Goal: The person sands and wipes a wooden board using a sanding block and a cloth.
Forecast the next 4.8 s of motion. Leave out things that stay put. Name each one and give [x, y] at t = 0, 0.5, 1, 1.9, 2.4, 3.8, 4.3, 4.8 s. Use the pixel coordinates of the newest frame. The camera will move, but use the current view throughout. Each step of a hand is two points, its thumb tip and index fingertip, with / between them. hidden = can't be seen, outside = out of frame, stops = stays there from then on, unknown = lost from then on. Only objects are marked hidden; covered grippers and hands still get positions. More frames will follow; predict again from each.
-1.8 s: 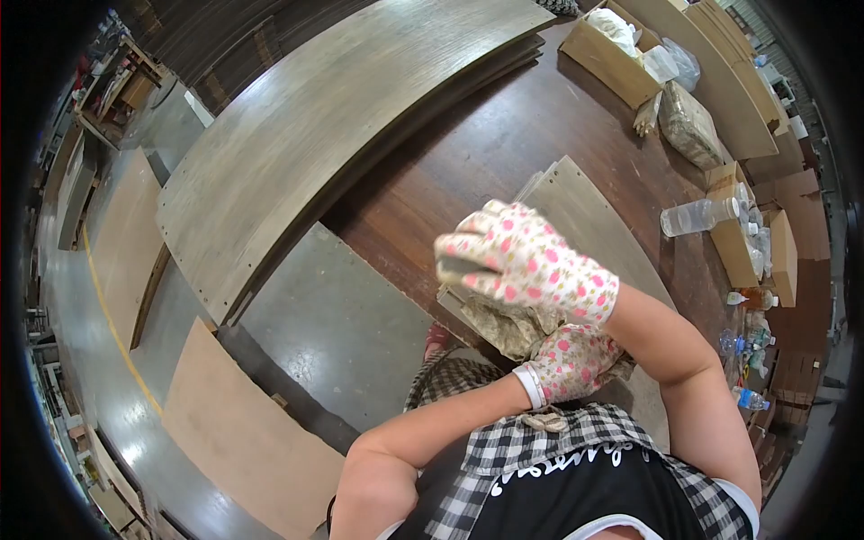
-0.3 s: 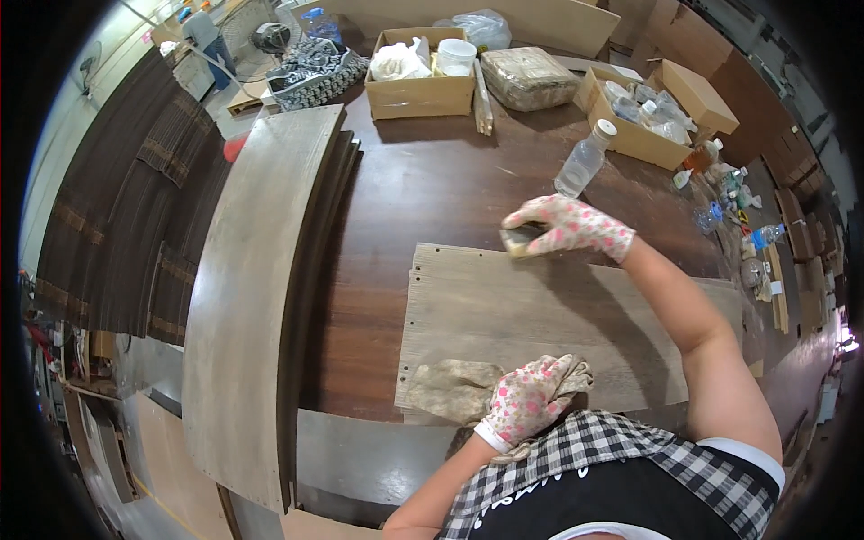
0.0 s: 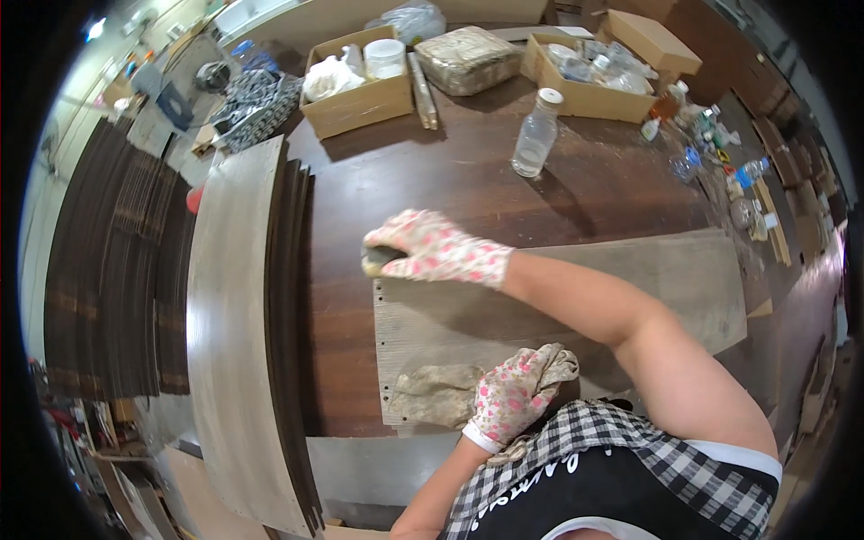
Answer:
dark sanding block: [379, 259] [521, 237] [578, 236] [683, 238] [722, 257] [712, 367] [634, 395] [464, 374]
stained beige cloth: [473, 391] [465, 392] [483, 381] [644, 312] [648, 303] [637, 294] [526, 341] [298, 381]
grey wood-grain board: [567, 324] [567, 324] [567, 324] [567, 324] [567, 324] [567, 324] [602, 297] [521, 330]
left hand: [553, 387]/[553, 347] [547, 391]/[545, 353] [561, 379]/[560, 350] [663, 302]/[663, 286] [654, 299]/[658, 286] [653, 285]/[652, 269] [554, 332]/[553, 308] [277, 381]/[284, 363]
right hand: [375, 273]/[376, 251] [527, 252]/[522, 218] [577, 246]/[579, 229] [686, 245]/[682, 229] [724, 268]/[721, 243] [707, 378]/[720, 350] [623, 412]/[640, 373] [464, 391]/[465, 357]

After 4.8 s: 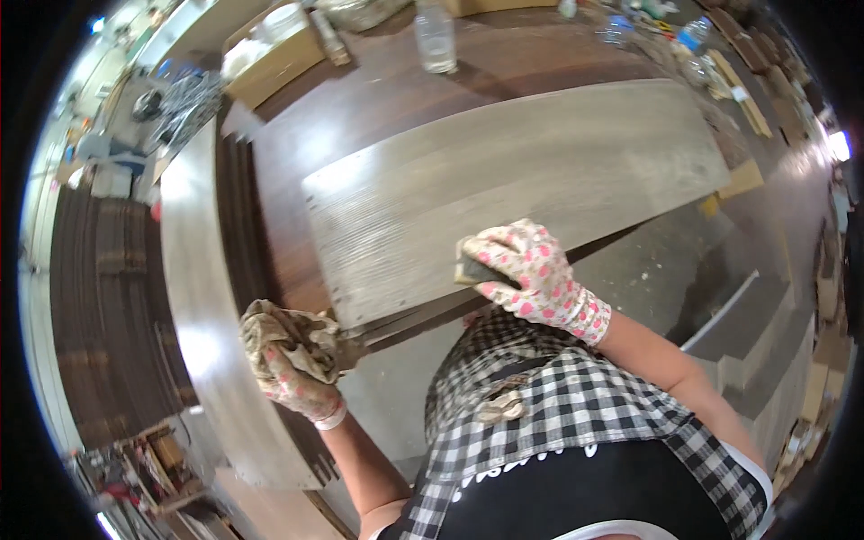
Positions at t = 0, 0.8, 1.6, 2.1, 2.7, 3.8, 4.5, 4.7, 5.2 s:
dark sanding block: [477, 266] [552, 256] [704, 173] [728, 165] [719, 143] [734, 144] stops
stained beige cloth: [297, 340] [331, 356] [556, 189] [612, 155] [672, 183] [325, 228] [671, 89] [669, 121] [685, 120]
grey wood-grain board: [506, 189] [506, 189] [584, 156] [556, 190] stops
left hand: [273, 347]/[276, 325] [319, 361]/[277, 351] [555, 209]/[549, 162] [622, 171]/[610, 137] [699, 209]/[702, 175] [364, 204]/[334, 174] [682, 105]/[680, 79] [681, 161]/[692, 130] [709, 164]/[709, 130]
right hand: [484, 287]/[471, 246] [556, 279]/[552, 240] [698, 183]/[702, 161] [725, 170]/[731, 157] [725, 150]/[726, 137] [737, 144]/[744, 139] [732, 142]/[736, 137] [738, 146]/[739, 138] [742, 147]/[734, 135]

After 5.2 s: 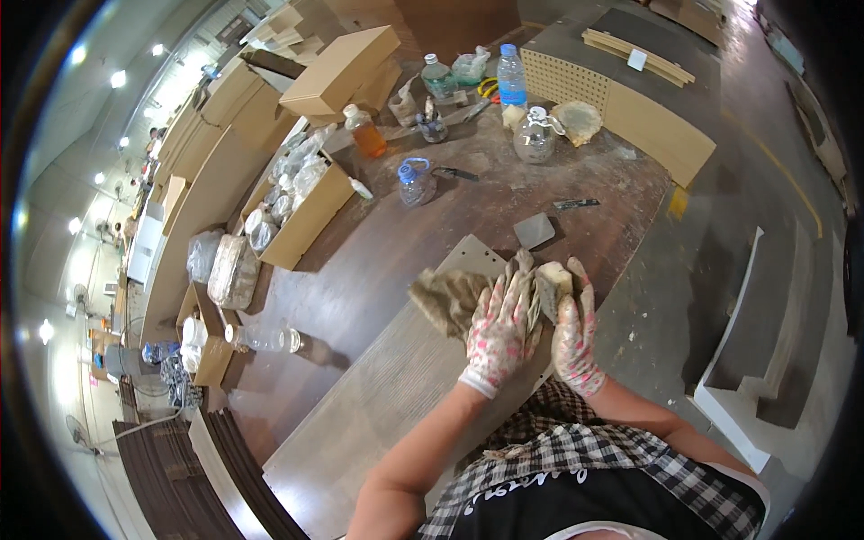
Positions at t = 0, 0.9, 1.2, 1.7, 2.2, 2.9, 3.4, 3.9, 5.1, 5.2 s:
dark sanding block: [553, 286] [488, 232] [515, 185] [506, 134] [540, 134] [630, 146] [626, 134] [524, 148] hidden hidden
stained beige cloth: [479, 300] [354, 471] [302, 511] [293, 461] [273, 469] outside outside [292, 522] outside outside
grey wood-grain board: [412, 391] [412, 391] [412, 391] [412, 391] [401, 391] [395, 434] [390, 436] [334, 403] [290, 492] [284, 506]
left hand: [534, 329]/[526, 281] [384, 448]/[354, 434] [300, 492]/[281, 488] [289, 443]/[273, 443] [275, 458]/[269, 455] outside outside [262, 519]/[258, 510] outside outside
right hand: [568, 298]/[571, 263] [496, 224]/[482, 206] [510, 190]/[508, 168] [518, 159]/[512, 136] [558, 131]/[554, 114] [626, 154]/[613, 139] [627, 140]/[611, 126] [503, 104]/[488, 106] unknown

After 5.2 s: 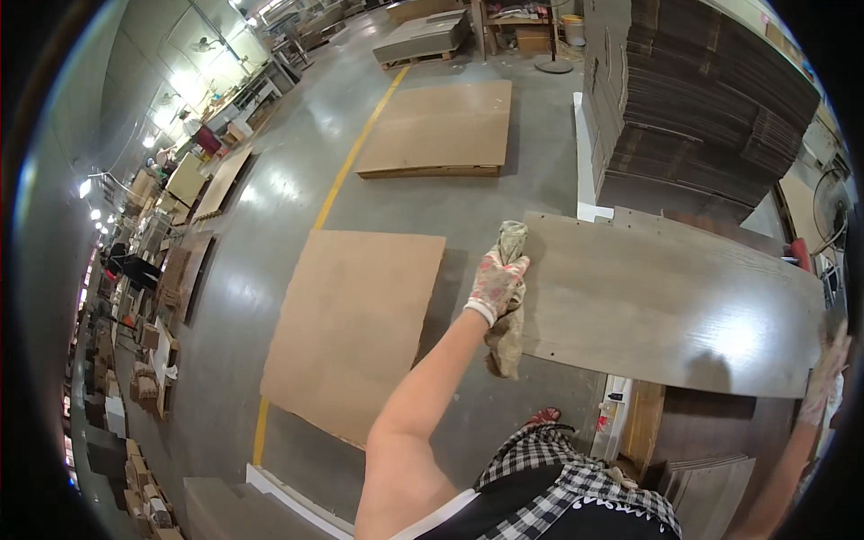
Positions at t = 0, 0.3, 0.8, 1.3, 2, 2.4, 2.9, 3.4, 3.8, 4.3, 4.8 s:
dark sanding block: hidden [766, 406] [710, 507] [698, 512] [715, 483] [717, 484] [725, 484] [727, 469] [729, 461] [725, 459] [718, 472]
stained beige cloth: [508, 300] [553, 302] [564, 287] [687, 400] [644, 515] outside [647, 524] [656, 514] [656, 507] [649, 502] [634, 526]
grey wood-grain board: [689, 304] [705, 293] [712, 295] [719, 271] stops
left hand: [524, 258]/[515, 250] [563, 260]/[556, 252] [575, 241]/[565, 233] [703, 371]/[728, 349] [650, 522]/[676, 507] outside outside/[668, 521] [624, 538]/[670, 513] [632, 527]/[672, 506] [632, 521]/[669, 502] outside/[661, 522]

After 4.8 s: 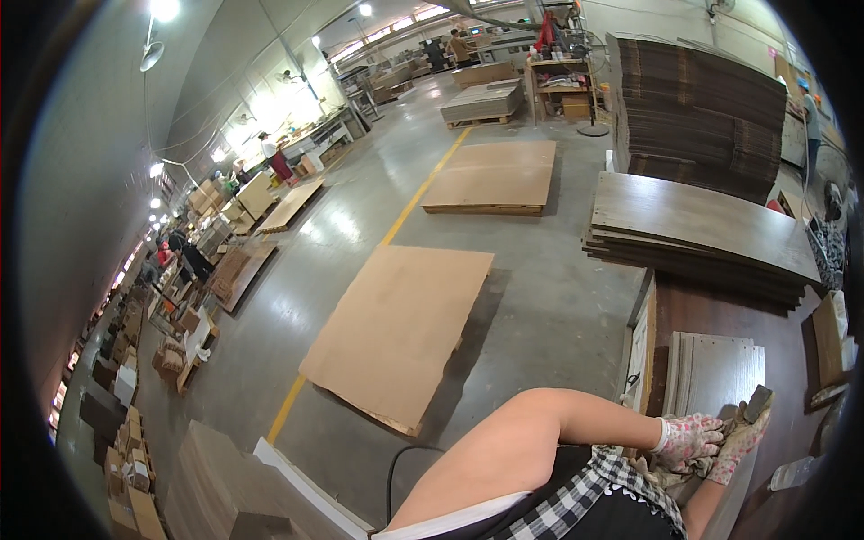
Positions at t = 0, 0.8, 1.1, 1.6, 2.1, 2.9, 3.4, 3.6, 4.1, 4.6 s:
dark sanding block: [757, 404] [749, 416] [748, 425] outside outside outside outside outside hidden hidden
stained beige cloth: [689, 456] [686, 467] [692, 459] [725, 367] [747, 374] [749, 393] [741, 438] [734, 473] [717, 536] outside
grey wood-grain board: [722, 439] [722, 439] [722, 439] [757, 431] [753, 453] [736, 445] [733, 489] [716, 527] outside hidden
left hand: [678, 476]/[715, 449] [673, 483]/[709, 457] [670, 484]/[703, 467] [720, 394]/[732, 394] [751, 374]/[758, 382] [755, 387]/[762, 392] [746, 441]/[754, 440] [741, 479]/[747, 478] outside outside
right hand: [762, 411]/[761, 401] [759, 423]/[756, 411] [758, 433]/[759, 422] outside outside outside outside outside unknown

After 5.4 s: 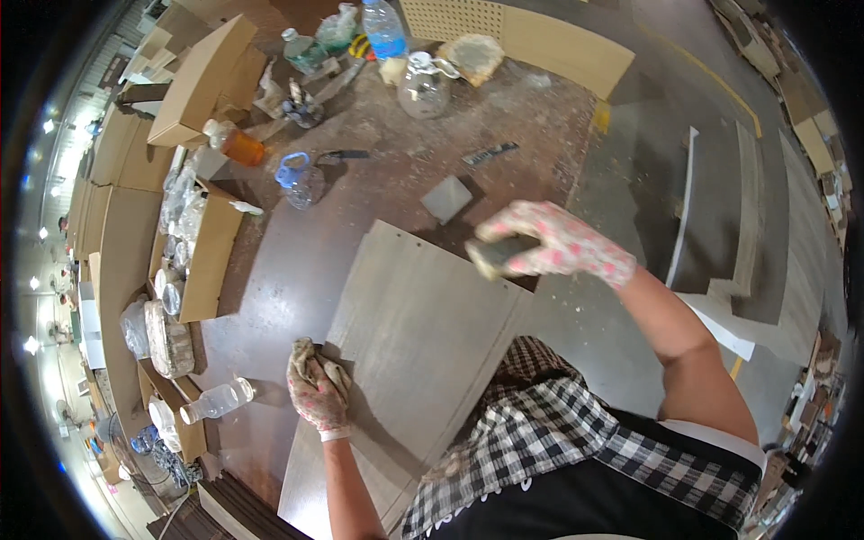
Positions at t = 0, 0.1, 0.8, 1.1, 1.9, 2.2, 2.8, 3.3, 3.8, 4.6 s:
dark sanding block: [494, 254] [467, 241] [544, 298] [477, 415] [425, 438] [411, 455] [352, 536] [352, 522] [349, 530] [420, 417]
stained beige cloth: [320, 371] [320, 368] [314, 362] [315, 355] [294, 481] [293, 481] [291, 472] [292, 475] [293, 470] [294, 484]
grey wood-grain board: [391, 371] [397, 366] [389, 365] [388, 367] [374, 388] [364, 418] [348, 440] [340, 462] [342, 458] [356, 407]
left hand: [311, 358]/[306, 346] [310, 354]/[305, 342] [304, 352]/[296, 339] [309, 346]/[299, 333] [288, 478]/[273, 469] [286, 478]/[275, 471] [288, 472]/[274, 459] [286, 478]/[277, 461] [288, 474]/[276, 457] [287, 482]/[276, 468]
right hand: [512, 273]/[485, 237] [487, 266]/[463, 227] [539, 323]/[547, 282] [487, 415]/[475, 389] [431, 445]/[426, 433] [411, 468]/[402, 459] [364, 536]/[348, 533] [364, 522]/[343, 522] [354, 527]/[341, 525] [421, 427]/[409, 411]

